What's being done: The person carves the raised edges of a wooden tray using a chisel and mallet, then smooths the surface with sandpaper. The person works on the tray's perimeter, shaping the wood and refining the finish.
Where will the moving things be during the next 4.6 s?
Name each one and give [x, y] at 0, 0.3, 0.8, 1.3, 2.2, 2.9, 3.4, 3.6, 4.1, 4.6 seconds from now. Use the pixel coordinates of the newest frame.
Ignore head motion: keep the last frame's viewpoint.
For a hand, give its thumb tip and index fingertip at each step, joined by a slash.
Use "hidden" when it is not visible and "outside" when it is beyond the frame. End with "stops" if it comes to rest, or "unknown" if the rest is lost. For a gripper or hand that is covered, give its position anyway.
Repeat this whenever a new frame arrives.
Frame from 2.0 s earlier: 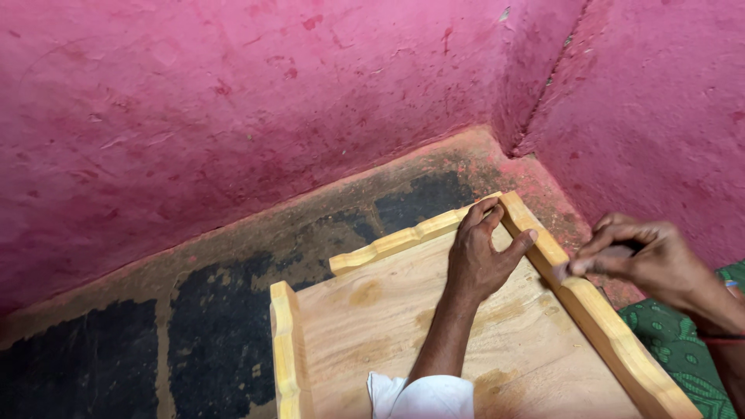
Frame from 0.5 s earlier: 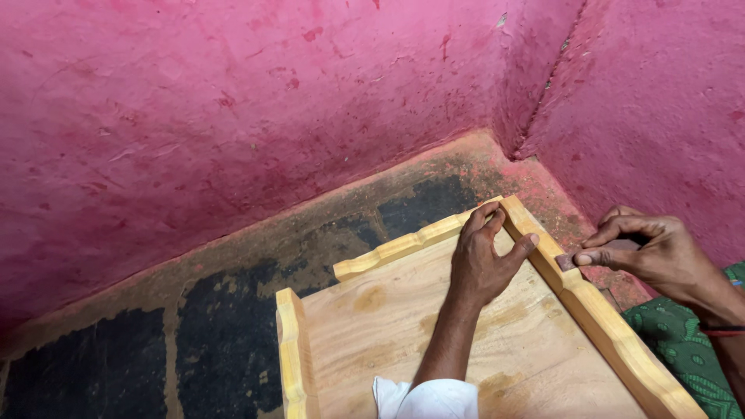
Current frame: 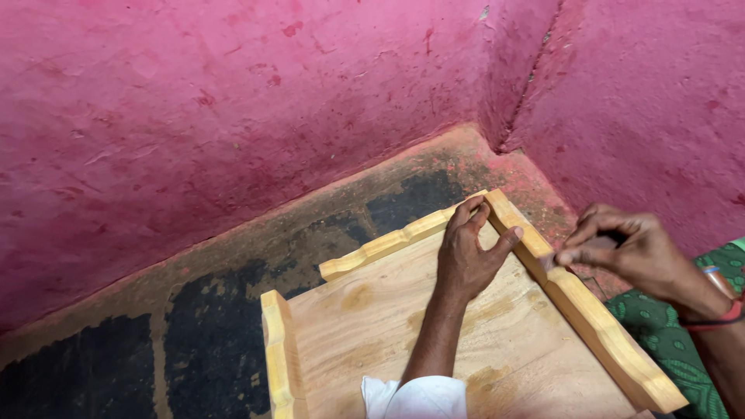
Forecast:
folded reddish-brown sandpaper strip: [577, 250] [578, 251] [567, 264] [570, 262] [571, 266] [581, 251] [575, 261] [570, 267] [579, 251] [582, 249]

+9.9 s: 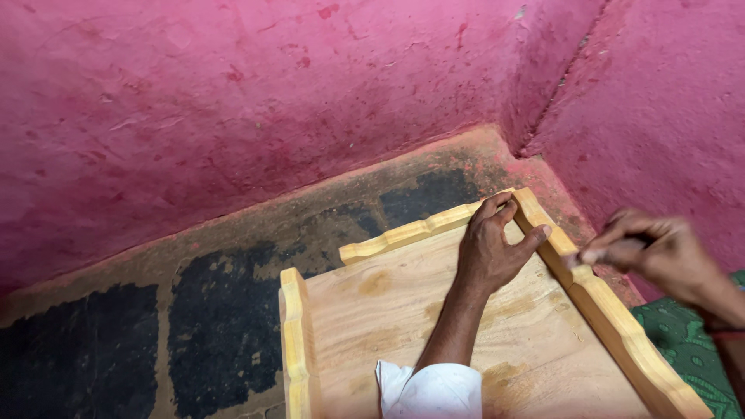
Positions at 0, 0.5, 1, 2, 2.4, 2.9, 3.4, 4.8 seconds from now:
folded reddish-brown sandpaper strip: [602, 251] [603, 248] [593, 264] [612, 253] [593, 269] [598, 264] [613, 252] [594, 255]
right hand: [589, 262]/[584, 256] [586, 262]/[588, 254] [588, 266]/[587, 259] [597, 266]/[596, 261] [591, 269]/[593, 264] [589, 262]/[590, 259] [597, 260]/[599, 261] [579, 259]/[579, 254]

